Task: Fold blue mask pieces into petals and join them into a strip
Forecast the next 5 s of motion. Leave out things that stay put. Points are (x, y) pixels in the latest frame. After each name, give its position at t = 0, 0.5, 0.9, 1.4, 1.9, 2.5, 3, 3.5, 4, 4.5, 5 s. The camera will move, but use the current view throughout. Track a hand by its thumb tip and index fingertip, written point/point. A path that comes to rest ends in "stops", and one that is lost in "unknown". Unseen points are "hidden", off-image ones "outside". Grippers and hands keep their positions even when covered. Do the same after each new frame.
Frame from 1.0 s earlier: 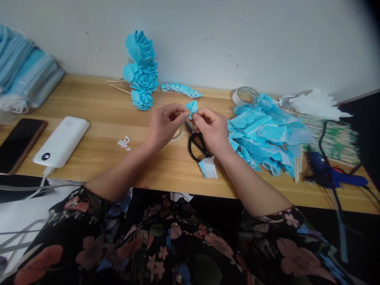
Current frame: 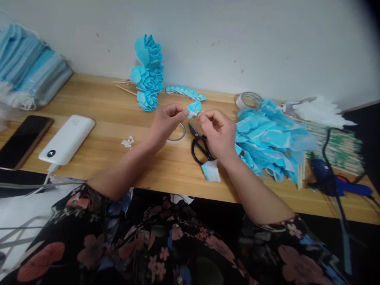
left hand: (189, 113)/(184, 117) (196, 116)/(189, 121) (198, 118)/(191, 122) (199, 118)/(190, 122) (199, 118)/(190, 123) (198, 118)/(190, 122) (196, 118)/(188, 121) (194, 113)/(182, 120) (193, 109)/(186, 111) (196, 120)/(191, 121) (193, 119)/(190, 121)

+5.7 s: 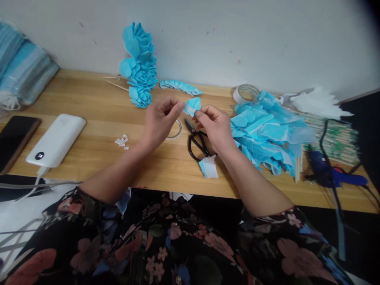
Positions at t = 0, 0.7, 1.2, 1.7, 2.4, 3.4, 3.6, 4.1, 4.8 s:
small white tape backing strip: hidden hidden hidden hidden hidden hidden (185, 113) (182, 104) (118, 131)
left hand: (188, 103)/(182, 112) (195, 119)/(184, 120) (188, 115)/(180, 118) (187, 108)/(180, 108) (190, 116)/(185, 116) (187, 118)/(182, 118) (185, 117)/(181, 117) (176, 104)/(173, 107) (108, 126)/(117, 129)
right hand: (194, 112)/(194, 119) (189, 118)/(193, 123) (191, 117)/(190, 121) (191, 112)/(194, 118) (190, 114)/(192, 120) (190, 115)/(192, 120) (192, 115)/(192, 119) (196, 107)/(200, 115) (197, 109)/(202, 114)

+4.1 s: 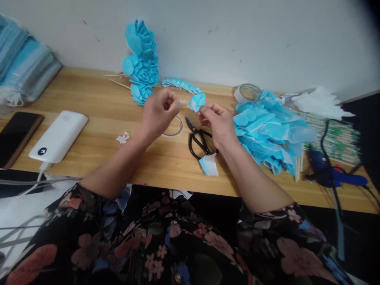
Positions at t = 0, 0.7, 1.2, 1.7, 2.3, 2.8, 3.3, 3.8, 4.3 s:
folded blue mask petal: (197, 102) (197, 103) (206, 93) (240, 67) (236, 77) (232, 81) (224, 90) (220, 95) (218, 96)
strip of joined blue petals: (182, 85) (182, 85) (182, 85) (182, 85) (192, 90) (187, 83) (190, 75) (194, 88) (194, 90)
small white tape backing strip: (183, 102) (119, 129) (119, 130) hidden hidden hidden hidden hidden hidden
left hand: (178, 102)/(174, 105) (109, 124)/(118, 127) (113, 116)/(123, 109) (191, 75)/(196, 77) (189, 90)/(190, 90) (189, 78)/(192, 79) (186, 76)/(191, 77) (189, 86)/(193, 88) (190, 87)/(194, 90)
right hand: (197, 106)/(201, 113) (198, 108)/(203, 113) (206, 96)/(212, 103) (237, 71)/(240, 84) (235, 84)/(235, 93) (232, 88)/(234, 94) (225, 97)/(227, 101) (223, 99)/(225, 105) (222, 102)/(222, 106)

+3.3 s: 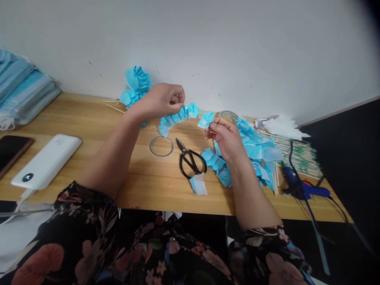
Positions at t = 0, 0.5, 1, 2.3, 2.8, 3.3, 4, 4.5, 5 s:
folded blue mask petal: (206, 120) (203, 123) (202, 124) (198, 127) (197, 129) (197, 120) (204, 121) stops
strip of joined blue petals: (178, 117) (181, 127) (181, 128) (179, 133) (178, 134) (181, 131) (186, 136) (181, 133) (181, 134)
left hand: (176, 107)/(180, 107) (178, 115)/(182, 116) (180, 116)/(183, 117) (193, 124)/(198, 122) (191, 127)/(197, 124) (191, 120)/(190, 121) (196, 121)/(196, 123) stops
right hand: (208, 126)/(210, 128) (206, 127)/(209, 131) (206, 129)/(207, 132) (201, 130)/(203, 134) (201, 131)/(202, 136) (204, 121)/(200, 126) (199, 129)/(200, 129) (206, 120)/(202, 114) (199, 128)/(196, 118)

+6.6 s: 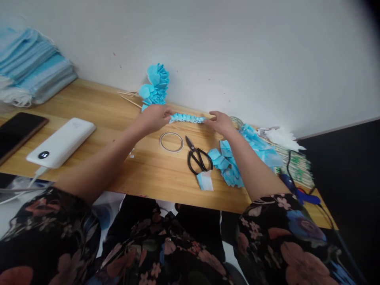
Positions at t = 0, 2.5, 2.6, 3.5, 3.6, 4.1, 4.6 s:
flat rectangular blue mask piece: (205, 181) (208, 175) (200, 168) (183, 173) stops
pile of blue mask scraps: (251, 154) (251, 154) (251, 154) (272, 160) (274, 159) (257, 172) (257, 172)
right hand: (204, 122)/(207, 113) (210, 170)/(205, 162) (207, 165)/(199, 158) (241, 146)/(239, 144) (245, 146)/(243, 145) (234, 146)/(229, 140) (237, 144)/(234, 139)

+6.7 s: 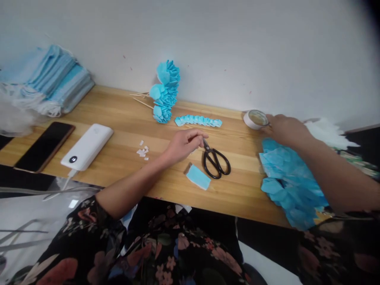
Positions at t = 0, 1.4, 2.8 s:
right hand: (263, 127)/(268, 120) (244, 118)/(242, 111) (293, 124)/(289, 122)

